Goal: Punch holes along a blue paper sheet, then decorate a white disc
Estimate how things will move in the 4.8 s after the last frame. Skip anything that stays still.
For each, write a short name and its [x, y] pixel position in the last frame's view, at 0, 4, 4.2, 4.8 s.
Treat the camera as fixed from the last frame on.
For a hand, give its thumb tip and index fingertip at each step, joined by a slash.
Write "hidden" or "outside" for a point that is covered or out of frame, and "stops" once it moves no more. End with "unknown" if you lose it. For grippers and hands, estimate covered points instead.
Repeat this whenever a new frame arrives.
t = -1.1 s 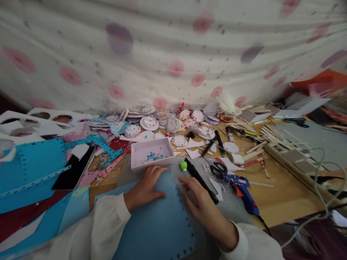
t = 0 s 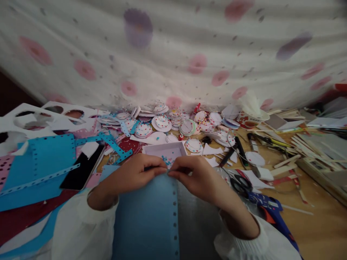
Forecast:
light blue paper sheet with punched edges: [146, 220] [169, 252] stops
small green hole punch: hidden hidden [207, 181] [190, 183]
shallow white box with confetti: [165, 154] [167, 168] [172, 185] [171, 177]
light blue punched paper strip: [169, 170] [210, 153] stops
left hand: [165, 170]/[164, 178] [142, 176]/[142, 179] [141, 188]/[141, 191] [148, 193]/[148, 196]
right hand: [170, 174]/[170, 179] [202, 184]/[193, 180] [208, 187]/[206, 184] [189, 193]/[187, 187]

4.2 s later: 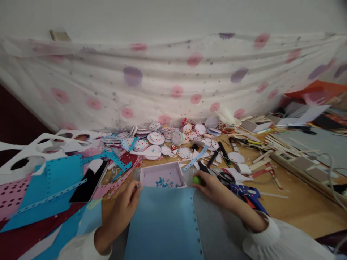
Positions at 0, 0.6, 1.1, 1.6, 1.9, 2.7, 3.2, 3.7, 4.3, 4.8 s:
light blue paper sheet with punched edges: [163, 225] [162, 222] [155, 198] [151, 199] [150, 201] [152, 202] [152, 202] [151, 201] [150, 204] [151, 205]
small green hole punch: [197, 180] [179, 180] [162, 164] [158, 171] [156, 172] [155, 175] stops
shallow white box with confetti: [162, 177] [159, 167] stops
left hand: [141, 187]/[141, 191] [146, 188]/[147, 193] [154, 175]/[150, 176] [151, 178]/[146, 184] [150, 177]/[147, 184] [150, 180]/[150, 184] [151, 180]/[150, 184] [150, 180]/[148, 182] [157, 189]/[160, 167] [156, 186]/[162, 166]
right hand: [196, 182]/[195, 181] [177, 185]/[177, 181] [160, 169]/[160, 166] [156, 178]/[157, 173] [154, 179]/[153, 173] [152, 188]/[151, 179] [151, 185]/[152, 178] [153, 183]/[153, 178] [156, 182]/[147, 176] [156, 180]/[149, 176]

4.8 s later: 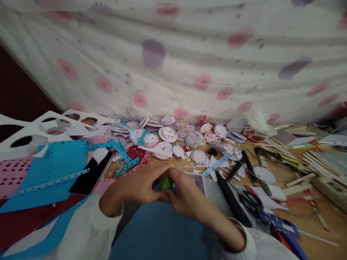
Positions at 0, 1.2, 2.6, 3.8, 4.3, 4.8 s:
light blue paper sheet with punched edges: [163, 233] [165, 229] [165, 231] [165, 231] [165, 229] [166, 226]
small green hole punch: [165, 183] [174, 186] [173, 187] [171, 184] [170, 181] [173, 186]
left hand: [168, 200]/[177, 174] [154, 188]/[165, 183] [163, 187]/[158, 191] [173, 200]/[181, 169] [171, 197]/[179, 167] [160, 190]/[175, 167]
right hand: [168, 191]/[161, 185] [171, 196]/[167, 185] [169, 200]/[168, 190] [174, 190]/[165, 184] [170, 189]/[160, 179] [173, 197]/[171, 187]

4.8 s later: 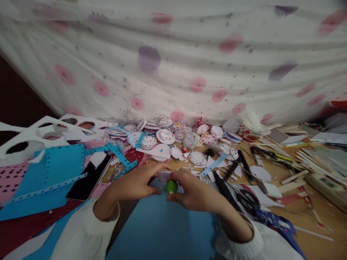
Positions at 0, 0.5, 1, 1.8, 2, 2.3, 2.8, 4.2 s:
small green hole punch: [171, 187] [172, 186] [171, 185] [169, 186] [168, 184] [171, 184] [182, 177] [174, 188]
left hand: [158, 192]/[173, 168] [157, 189]/[173, 171] [158, 189]/[175, 169] [170, 204]/[179, 168] [170, 200]/[178, 169] [172, 207]/[180, 168] [161, 192]/[161, 192] [165, 185]/[166, 190]
right hand: [171, 198]/[169, 188] [172, 198]/[165, 186] [170, 196]/[165, 187] [170, 193]/[159, 185] [169, 191]/[161, 186] [170, 195]/[158, 180] [177, 183]/[180, 182] [172, 204]/[167, 188]

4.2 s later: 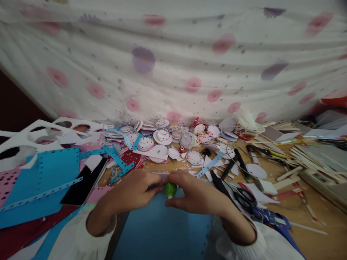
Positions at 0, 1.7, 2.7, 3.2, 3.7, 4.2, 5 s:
light blue paper sheet with punched edges: [163, 230] [161, 231] [160, 232] [159, 235] [158, 233] [155, 228] [154, 233]
small green hole punch: [171, 190] [162, 188] [167, 189] [165, 190] [167, 187] [173, 187] [174, 191]
left hand: [162, 188]/[163, 192] [169, 204]/[171, 185] [160, 198]/[162, 184] [167, 199]/[176, 164] [160, 196]/[170, 168] [153, 189]/[159, 188] [155, 192]/[157, 198]
right hand: [168, 206]/[164, 190] [165, 193]/[161, 187] [168, 196]/[165, 188] [170, 198]/[160, 184] [168, 196]/[165, 185] [173, 198]/[171, 186] [174, 204]/[165, 191]

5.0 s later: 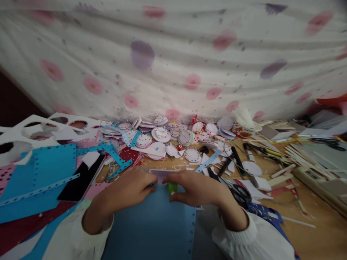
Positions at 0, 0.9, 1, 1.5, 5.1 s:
small green hole punch: [172, 188] [168, 187] [169, 187] [165, 188] [180, 181]
right hand: [171, 200]/[162, 188] [167, 202]/[165, 188] [167, 202]/[165, 187] [165, 199]/[165, 188] [179, 191]/[177, 185]

